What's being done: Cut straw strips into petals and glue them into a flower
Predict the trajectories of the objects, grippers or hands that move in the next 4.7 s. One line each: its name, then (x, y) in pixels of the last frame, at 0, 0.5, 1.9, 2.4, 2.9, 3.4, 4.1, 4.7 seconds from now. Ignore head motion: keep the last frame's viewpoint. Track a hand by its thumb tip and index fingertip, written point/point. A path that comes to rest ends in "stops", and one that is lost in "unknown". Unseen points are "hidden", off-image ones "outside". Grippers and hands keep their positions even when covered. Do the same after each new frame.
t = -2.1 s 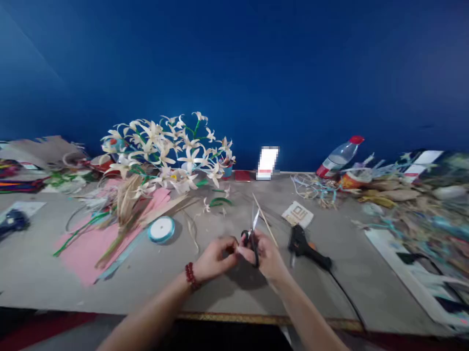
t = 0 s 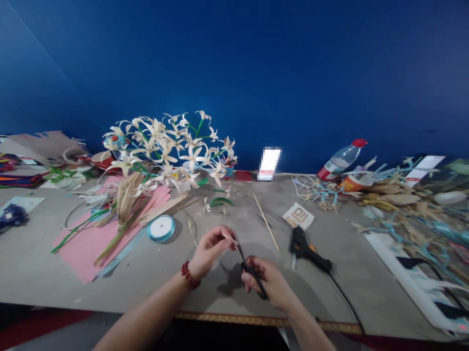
left hand: (232, 239)/(229, 243) (232, 239)/(230, 242) (229, 250)/(234, 244) (229, 252)/(235, 244) (230, 244)/(229, 243) (231, 236)/(227, 239) (220, 225)/(220, 224) (228, 235)/(232, 237)
right hand: (238, 274)/(253, 277) (243, 270)/(259, 274) outside unknown

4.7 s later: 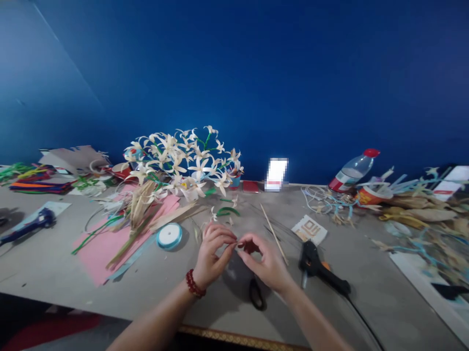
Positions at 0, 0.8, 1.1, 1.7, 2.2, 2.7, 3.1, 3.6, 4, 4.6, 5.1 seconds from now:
left hand: (233, 244)/(238, 247) (230, 243)/(236, 242) (237, 251)/(239, 256) (237, 252)/(238, 257) (230, 246)/(234, 249) (226, 241)/(229, 245) (237, 251)/(241, 255) (237, 253)/(239, 254) (232, 248)/(235, 247) (236, 252)/(238, 257) (234, 252)/(236, 257)
right hand: (241, 251)/(241, 246) (249, 249)/(248, 254) (244, 251)/(245, 256) (244, 252)/(245, 257) (242, 253)/(242, 246) (251, 248)/(249, 249) (244, 251)/(243, 253) (244, 252)/(243, 255) (249, 248)/(247, 249) (242, 252)/(240, 253) (247, 249)/(243, 244)

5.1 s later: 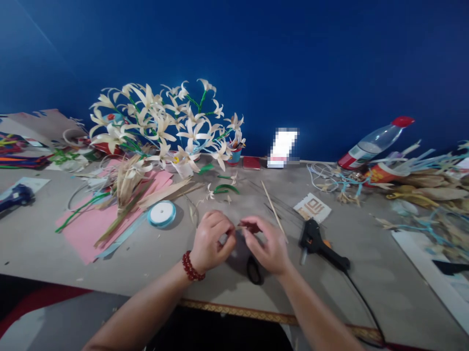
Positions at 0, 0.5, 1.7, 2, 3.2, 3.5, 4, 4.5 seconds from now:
small straw petal: (238, 227) (241, 225) (238, 229) (250, 225) (239, 228) (240, 228) (240, 232) (238, 229)
right hand: (246, 229)/(242, 224) (250, 224)/(246, 222) (242, 230)/(241, 234) (253, 223)/(251, 226) (245, 225)/(246, 230) (250, 219)/(243, 224) (248, 232)/(242, 232) (245, 234)/(240, 234)

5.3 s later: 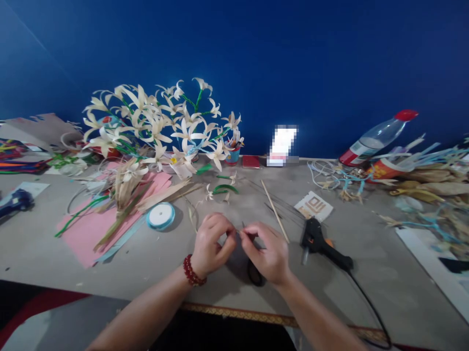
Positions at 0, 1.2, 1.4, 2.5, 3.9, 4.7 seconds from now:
left hand: (231, 233)/(234, 239) (235, 235)/(235, 238) (236, 236)/(236, 239) (241, 237)/(239, 240) (227, 193)/(228, 196) (223, 187)/(227, 188)
right hand: (245, 233)/(243, 237) (253, 232)/(246, 223) (251, 229)/(246, 236) (251, 227)/(251, 233) (259, 215)/(256, 226) (257, 214)/(254, 222)

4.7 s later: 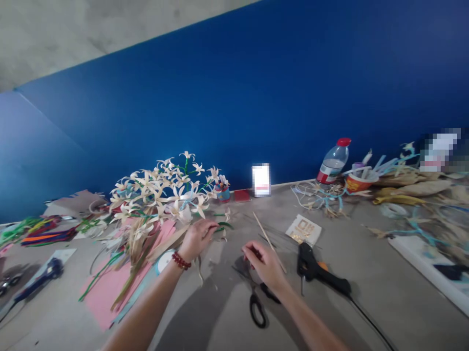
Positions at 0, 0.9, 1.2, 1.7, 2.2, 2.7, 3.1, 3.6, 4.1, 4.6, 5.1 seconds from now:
black-handled scissors: (256, 292) (256, 292) (256, 292) (256, 292) (256, 292) (256, 292) (256, 292) (274, 286) stops
left hand: (215, 227)/(219, 227) (220, 232)/(222, 234) (220, 228)/(223, 230) (240, 319)/(256, 317) (227, 314)/(235, 280) (222, 332)/(231, 292) (191, 282)/(199, 270) (187, 288)/(196, 283) (168, 294)/(178, 288) (151, 307)/(161, 299) outside/(118, 335)
right hand: (245, 248)/(245, 256) (243, 250)/(244, 260) (245, 247)/(245, 257) (219, 318)/(207, 284) unknown

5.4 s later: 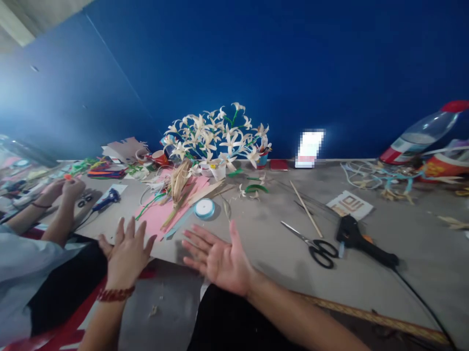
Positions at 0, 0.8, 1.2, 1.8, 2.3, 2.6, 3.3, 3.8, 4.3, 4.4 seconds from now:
broad pale corn husk: (207, 191) (207, 191) (207, 191) (207, 191) (207, 191) (207, 191) (210, 188) (217, 191) (256, 218) (259, 219)
left hand: (169, 234)/(163, 217) (252, 279)/(259, 280) (256, 260)/(264, 250) (234, 298)/(244, 301) (265, 275)/(277, 269) (222, 204)/(221, 203) (208, 194)/(208, 193) (209, 198)/(210, 200) (247, 216)/(247, 221) (256, 221)/(256, 221)
right hand: (218, 225)/(189, 223) (279, 237)/(270, 242) (273, 227)/(262, 220) (274, 237)/(269, 223) (263, 253)/(250, 233) (286, 222)/(280, 222) (272, 229)/(268, 230) (272, 228)/(267, 228) (264, 226)/(269, 231) (265, 228)/(271, 234)

